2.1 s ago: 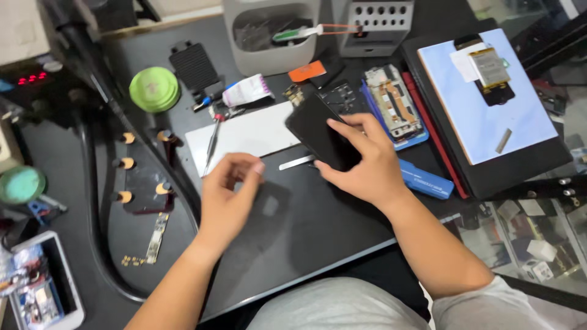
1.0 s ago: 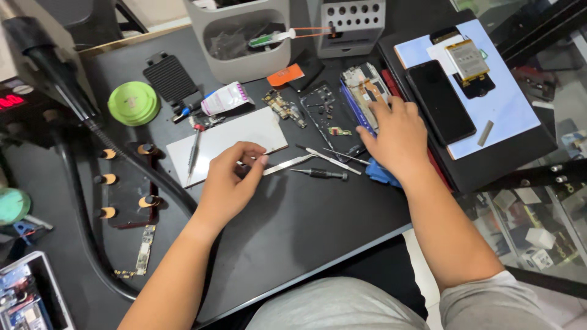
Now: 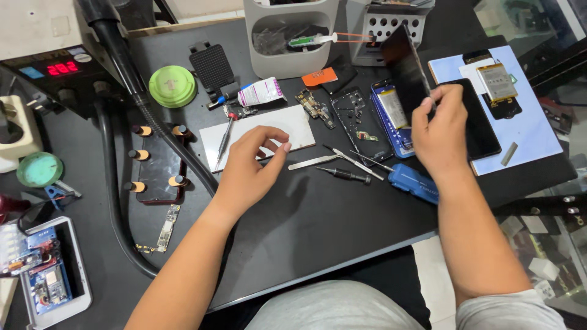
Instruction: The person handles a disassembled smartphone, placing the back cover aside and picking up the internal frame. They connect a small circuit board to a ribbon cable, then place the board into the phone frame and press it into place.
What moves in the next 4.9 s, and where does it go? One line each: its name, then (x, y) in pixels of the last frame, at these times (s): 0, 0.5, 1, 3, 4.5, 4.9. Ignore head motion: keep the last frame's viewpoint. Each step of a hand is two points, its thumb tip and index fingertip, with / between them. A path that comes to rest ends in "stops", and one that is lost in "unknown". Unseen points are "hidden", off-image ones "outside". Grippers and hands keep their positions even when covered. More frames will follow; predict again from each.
phone screen frame with orange ribbon cable: (407, 73) (258, 125) (245, 149) (189, 121) (215, 106) (209, 92)
left hand: (287, 146)/(285, 139) (249, 138)/(233, 106) (240, 151)/(235, 129) (185, 119)/(183, 99) (213, 107)/(207, 92) (207, 96)/(200, 80)
right hand: (422, 100)/(431, 99) (279, 165)/(289, 147) (260, 189)/(265, 169) unknown

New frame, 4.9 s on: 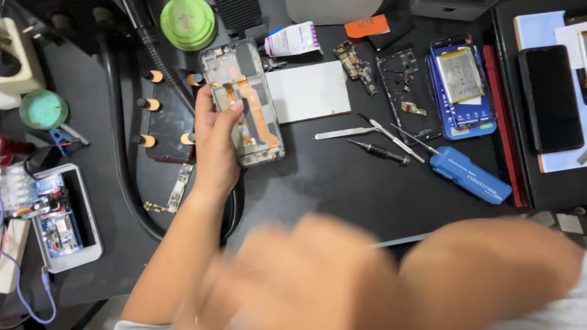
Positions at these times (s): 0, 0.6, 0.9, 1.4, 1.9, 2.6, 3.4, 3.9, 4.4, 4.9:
phone screen frame with orange ribbon cable: (242, 103) (290, 116) (288, 155) (292, 188) (344, 122) (299, 184) (324, 166) (304, 180) (298, 181) (305, 172)
left hand: (238, 107)/(230, 80) (238, 95)/(223, 73) (216, 92)/(208, 72) (213, 95)/(214, 79) (212, 92)/(218, 79) (226, 99)/(222, 82) (188, 91)/(198, 78) (199, 89)/(207, 78) (212, 95)/(213, 84) (262, 98)/(258, 86)

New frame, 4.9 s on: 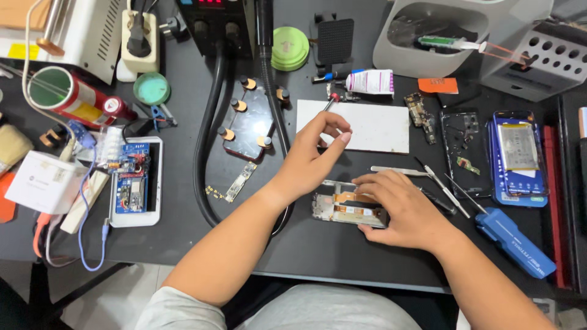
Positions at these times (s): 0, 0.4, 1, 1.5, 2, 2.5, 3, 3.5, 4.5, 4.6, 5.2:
phone screen frame with orange ribbon cable: (350, 204) (369, 202) stops
phone motherboard with copper shielding: (417, 110) (417, 110) (417, 110) (417, 110) (417, 110) (417, 110) (410, 110) (397, 110) (331, 137) (333, 137) (344, 141)
left hand: (347, 139)/(345, 129) (356, 138)/(350, 129) (345, 122)/(346, 110) (343, 126)/(342, 114) (342, 127)/(341, 115) (345, 126)/(344, 115) (339, 131)/(338, 119) (346, 139)/(344, 124) (354, 142)/(351, 136) (354, 141)/(351, 134) (363, 143)/(364, 126)
right hand: (363, 227)/(359, 191) (496, 129)/(524, 106) (472, 139)/(480, 128) (467, 137)/(470, 128) (501, 135)/(503, 124) (483, 144)/(487, 134) (414, 121)/(427, 92) (407, 128)/(422, 89) (475, 143)/(482, 139) (474, 142)/(483, 140) (387, 135)/(390, 130)

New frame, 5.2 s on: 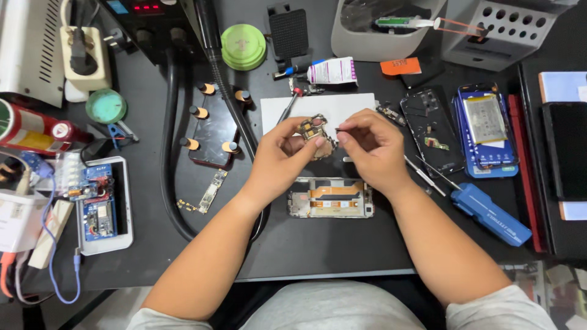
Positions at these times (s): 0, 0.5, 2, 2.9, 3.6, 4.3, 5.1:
phone motherboard with copper shielding: (314, 136) (312, 132) (323, 117) (325, 122) (327, 123) stops
left hand: (318, 142)/(318, 124) (317, 136)/(318, 118) (343, 115)/(336, 106) (332, 124)/(335, 114) (331, 127)/(334, 117) (336, 127)/(337, 122) (332, 132)/(333, 123)
right hand: (340, 131)/(340, 126) (332, 121)/(332, 116) (344, 116)/(352, 98) (333, 116)/(344, 71) (334, 120)/(346, 73) (338, 119)/(355, 84) (335, 120)/(354, 87)

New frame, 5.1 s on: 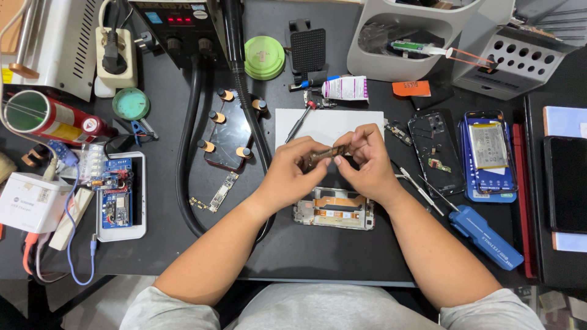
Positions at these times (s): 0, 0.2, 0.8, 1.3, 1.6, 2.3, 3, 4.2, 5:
phone motherboard with copper shielding: (328, 153) (322, 148) (322, 154) (308, 165) (309, 164) (314, 167) stops
tiny black camera module: hidden hidden hidden hidden hidden (381, 154) (349, 167) (328, 181) (332, 179)
left hand: (327, 163)/(329, 155) (325, 151)/(325, 141) (326, 159)/(316, 151) (317, 169)/(310, 153) (317, 168)/(310, 152) (319, 175)/(321, 161) (320, 179)/(323, 165) (315, 173)/(317, 160) (314, 173)/(317, 156)
right hand: (331, 153)/(348, 128) (330, 155)/(340, 121) (330, 153)/(334, 143) (425, 174)/(428, 161) (427, 175)/(429, 163) (387, 155)/(385, 148) (350, 170)/(349, 162) (333, 183)/(333, 176) (336, 182)/(338, 175)

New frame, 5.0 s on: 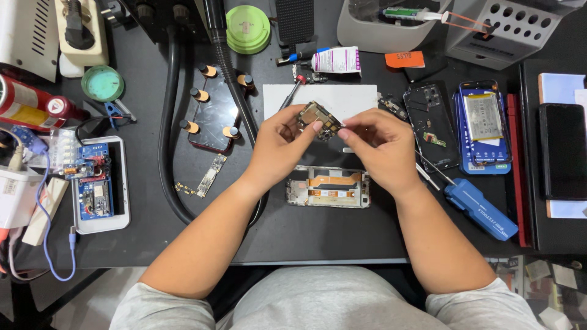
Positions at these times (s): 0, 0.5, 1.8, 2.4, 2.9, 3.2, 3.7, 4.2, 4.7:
phone motherboard with copper shielding: (320, 121) (328, 119) (333, 119) (334, 119) (333, 118) (331, 118) (331, 120) (332, 120) (325, 120)
tiny black camera module: (338, 130) (330, 136) (333, 132) (333, 133) (333, 132) (343, 129) (347, 127) (349, 127) (357, 121)
left hand: (318, 125)/(320, 108) (320, 136)/(328, 122) (327, 134)/(330, 123) (328, 135)/(332, 123) (328, 134)/(331, 121) (324, 130)/(330, 119) (322, 127)/(326, 116) (323, 132)/(327, 119) (320, 130)/(316, 97)
right hand: (342, 133)/(344, 125) (337, 136)/(337, 128) (339, 131)/(345, 128) (340, 132)/(345, 128) (340, 132)/(345, 128) (345, 131)/(349, 127) (350, 129)/(353, 124) (352, 130)/(354, 125) (361, 123)/(364, 118)

